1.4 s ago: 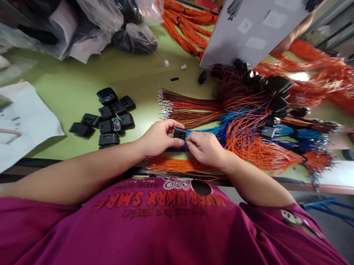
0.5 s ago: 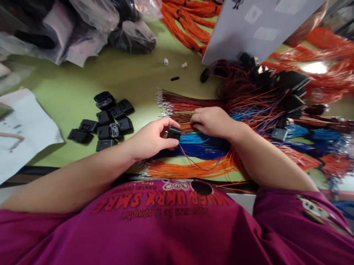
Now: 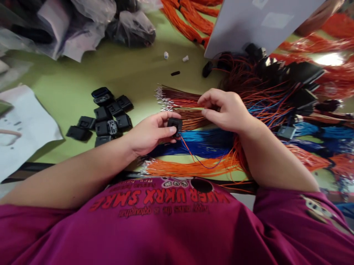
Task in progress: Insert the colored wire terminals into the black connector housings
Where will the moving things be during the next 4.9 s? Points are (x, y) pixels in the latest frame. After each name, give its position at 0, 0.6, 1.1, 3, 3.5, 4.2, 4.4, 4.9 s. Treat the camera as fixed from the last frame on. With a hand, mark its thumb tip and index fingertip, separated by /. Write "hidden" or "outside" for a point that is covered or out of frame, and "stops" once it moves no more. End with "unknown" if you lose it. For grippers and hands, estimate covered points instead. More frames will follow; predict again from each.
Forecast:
brown wire with metal terminal: (204, 109) (189, 129) (188, 131) (186, 126) (185, 125) (189, 125) hidden hidden
right hand: (203, 113)/(197, 107) (189, 128)/(186, 132) (189, 131)/(191, 137) (188, 128)/(189, 133) (188, 126)/(188, 131) (192, 123)/(190, 128) (200, 111)/(195, 112) (201, 109)/(198, 111)

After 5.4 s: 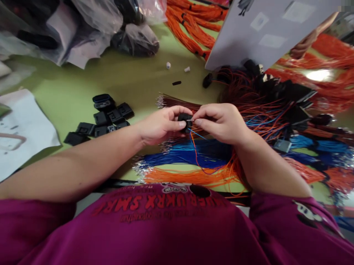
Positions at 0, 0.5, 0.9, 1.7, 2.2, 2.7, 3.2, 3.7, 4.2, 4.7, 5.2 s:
black connector housing with wires: (185, 122) (182, 122) (181, 119) (181, 121) (181, 121) (179, 122) (179, 120) (179, 120) (176, 120) (177, 124) (179, 125)
left hand: (188, 127)/(190, 115) (185, 126)/(186, 115) (185, 127)/(186, 115) (186, 128)/(183, 118) stops
right hand: (198, 118)/(194, 119) (198, 123)/(195, 127) (194, 122)/(196, 130) (191, 124)/(191, 130) (191, 126)/(190, 131) (189, 125)/(189, 130) (191, 125)/(190, 130) (190, 125)/(189, 129) (202, 115)/(199, 117) (206, 113)/(204, 115) (208, 109)/(201, 107)

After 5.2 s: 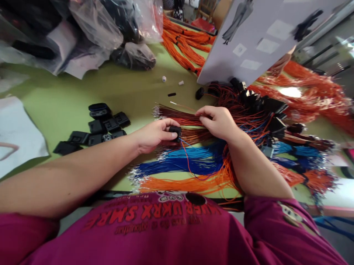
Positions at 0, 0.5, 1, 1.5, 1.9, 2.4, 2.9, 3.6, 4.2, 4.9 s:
dark red wire with metal terminal: (198, 116) (189, 131) (189, 130) (187, 129) (184, 130) stops
right hand: (202, 118)/(195, 117) (192, 130)/(188, 133) (190, 132)/(191, 135) (189, 131)/(190, 135) (184, 136)/(186, 139) (188, 135)/(188, 140) (184, 138)/(187, 140) (184, 135)/(185, 138) stops

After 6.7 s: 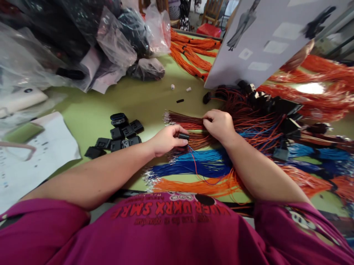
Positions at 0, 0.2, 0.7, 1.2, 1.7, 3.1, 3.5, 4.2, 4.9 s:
dark brown wire with metal terminal: (204, 119) (206, 115) (198, 133) (197, 134) (196, 134) (193, 136) stops
right hand: (206, 119)/(202, 120) (208, 118)/(203, 116) (200, 135)/(198, 138) (199, 136)/(197, 139) (197, 135)/(197, 138) (194, 139)/(193, 143) (192, 139)/(193, 144) (192, 138)/(192, 142) (191, 137)/(191, 140)

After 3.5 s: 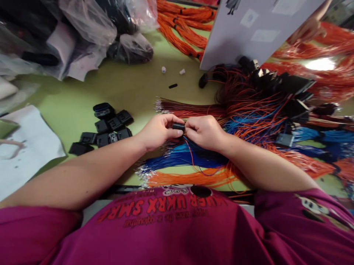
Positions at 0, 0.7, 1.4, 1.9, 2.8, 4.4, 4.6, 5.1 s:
left hand: (185, 134)/(183, 124) (185, 132)/(182, 123) (184, 131)/(181, 123) (184, 133)/(182, 124) (182, 129)/(181, 121) (186, 162)/(200, 142) (166, 129)/(179, 113) (106, 114)/(114, 96)
right hand: (187, 128)/(188, 134) (187, 127)/(187, 132) (186, 126)/(186, 129) (186, 126)/(186, 131) (190, 124)/(188, 129) (274, 112)/(294, 90) (270, 107)/(292, 79) (277, 111)/(292, 88)

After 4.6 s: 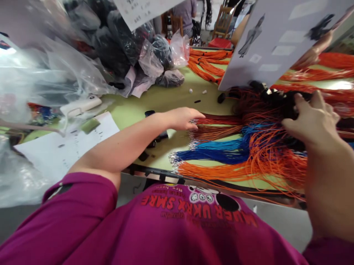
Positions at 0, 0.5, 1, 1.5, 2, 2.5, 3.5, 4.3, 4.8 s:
pair of black connector housings: (149, 113) (151, 114) (146, 108) (183, 136) (189, 141) (191, 148) (193, 151) (192, 148) (194, 149)
orange wire with metal terminal: hidden hidden hidden (221, 180) (216, 172) (206, 149) (202, 154) (206, 154) (202, 155)
left hand: (196, 128)/(205, 118) (151, 119)/(156, 107) (153, 109)/(147, 105) (183, 127)/(186, 131) (192, 140)/(195, 135) (193, 147)/(193, 145) (197, 145)/(200, 143) (197, 150)/(200, 136) (198, 157)/(201, 142)
right hand: (280, 117)/(296, 95) (286, 119)/(297, 102) (226, 180)/(222, 177) (221, 182)/(223, 185) (219, 176)/(214, 176) (207, 151)/(205, 152) (204, 154)/(201, 159) (208, 154)/(206, 161) (203, 156)/(202, 162)

